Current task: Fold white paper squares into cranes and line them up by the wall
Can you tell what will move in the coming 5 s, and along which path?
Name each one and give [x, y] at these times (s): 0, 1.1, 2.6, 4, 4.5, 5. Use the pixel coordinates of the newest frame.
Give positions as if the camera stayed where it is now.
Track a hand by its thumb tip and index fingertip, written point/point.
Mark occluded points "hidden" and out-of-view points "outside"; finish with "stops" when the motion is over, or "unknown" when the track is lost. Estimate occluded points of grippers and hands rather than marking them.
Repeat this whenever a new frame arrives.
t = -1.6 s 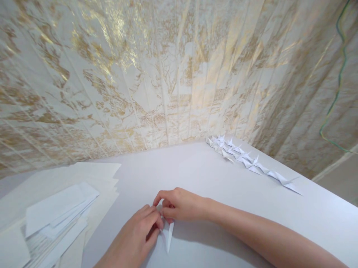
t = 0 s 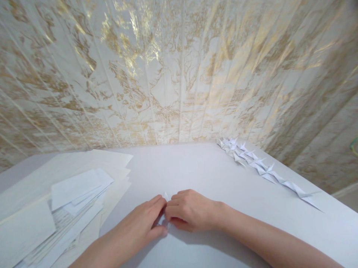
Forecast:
partly folded white paper crane: [165, 212] [167, 212] [166, 194] [171, 195] [171, 200] [169, 204]
left hand: [161, 226]/[163, 222] [167, 201]/[168, 208] [156, 182]/[158, 181] [174, 197]/[177, 198] [174, 197]/[173, 205] [173, 194]/[174, 205]
right hand: [171, 222]/[173, 224] [171, 206]/[173, 202] [170, 194]/[177, 193] [170, 191]/[166, 191] [171, 190]/[166, 188] [169, 199]/[164, 192]

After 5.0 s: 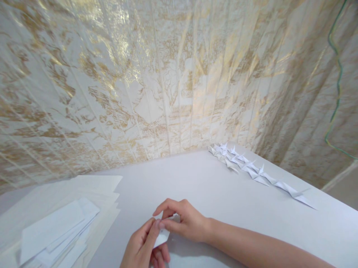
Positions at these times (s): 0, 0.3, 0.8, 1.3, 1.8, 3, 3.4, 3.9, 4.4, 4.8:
partly folded white paper crane: [161, 232] [158, 227] [159, 224] [160, 224] [157, 220] [161, 230] [163, 217] [156, 217] stops
left hand: [164, 220]/[167, 230] [158, 216]/[160, 232] [158, 216]/[159, 234] [161, 218]/[159, 236] [156, 215]/[155, 233] [165, 221]/[166, 237] [164, 219]/[170, 213] [161, 222]/[151, 205] [162, 223]/[159, 218] [158, 218]/[157, 223]
right hand: [160, 226]/[154, 217] [159, 227]/[154, 221] [164, 208]/[154, 206] [162, 214]/[157, 206] [171, 190]/[170, 190] [156, 222]/[167, 222] [162, 203]/[170, 209] [163, 205]/[166, 213] [163, 203]/[167, 210] [160, 213]/[160, 211]

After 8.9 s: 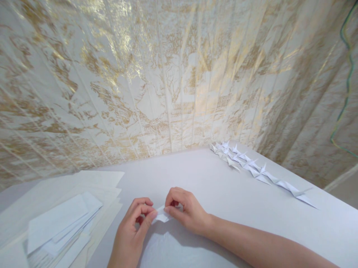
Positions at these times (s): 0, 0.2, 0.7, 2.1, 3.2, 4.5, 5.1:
partly folded white paper crane: [161, 215] [160, 214] [161, 216] [158, 206] [162, 219] [163, 226] [163, 227]
left hand: [156, 210]/[153, 220] [155, 210]/[153, 220] [158, 213]/[156, 221] [153, 211]/[150, 214] [163, 217]/[162, 221] [163, 215]/[160, 225] [165, 217]/[160, 229]
right hand: [166, 208]/[170, 214] [165, 208]/[169, 213] [163, 209]/[168, 214] [160, 214]/[161, 216] [161, 215]/[161, 212] [161, 213]/[164, 212] [158, 217]/[167, 215]

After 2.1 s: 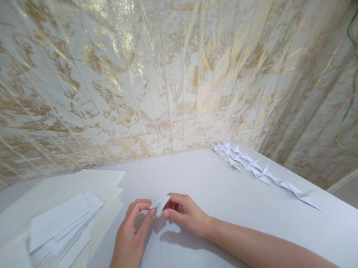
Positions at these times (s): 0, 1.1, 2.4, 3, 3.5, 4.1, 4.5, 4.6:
partly folded white paper crane: [160, 205] [164, 219] [164, 226] stops
left hand: [154, 211]/[151, 213] [164, 217]/[164, 221] [164, 215]/[162, 225] [167, 217]/[162, 229] [167, 217]/[160, 231] [167, 216]/[161, 228] [167, 216]/[160, 230] [166, 217]/[158, 230]
right hand: [162, 214]/[162, 216] [163, 214]/[162, 212] [163, 213]/[166, 212] [160, 217]/[169, 215] stops

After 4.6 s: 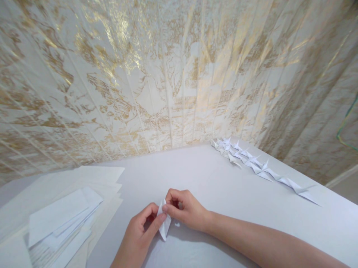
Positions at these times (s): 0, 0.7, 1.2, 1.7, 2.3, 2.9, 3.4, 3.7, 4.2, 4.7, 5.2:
partly folded white paper crane: [164, 222] [160, 218] [160, 222] [159, 223] [161, 216] [161, 215] [159, 215] [160, 215] [161, 217] [160, 217] [161, 221]
left hand: [165, 213]/[158, 226] [161, 209]/[154, 220] [161, 209]/[157, 221] [162, 210]/[156, 223] [162, 209]/[159, 221] [161, 208]/[158, 219] [159, 208]/[158, 215] stops
right hand: [162, 209]/[170, 211] [161, 210]/[168, 210] [163, 212]/[168, 212] [160, 218]/[168, 216] [164, 212]/[169, 212] [161, 211]/[170, 213] [159, 214]/[163, 215] [157, 216]/[163, 214] [159, 216]/[163, 214] [159, 216]/[163, 216] [159, 216]/[165, 219]

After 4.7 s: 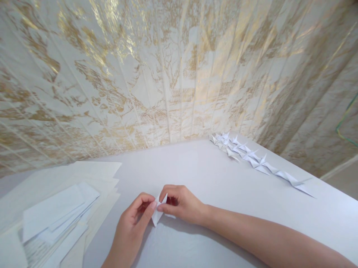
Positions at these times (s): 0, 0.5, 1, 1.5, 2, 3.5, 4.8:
right hand: [156, 210]/[160, 210] [156, 210]/[162, 213] [153, 211]/[162, 213] [153, 210]/[163, 213] [154, 209]/[163, 212] [156, 209]/[164, 213] [162, 204]/[171, 208]

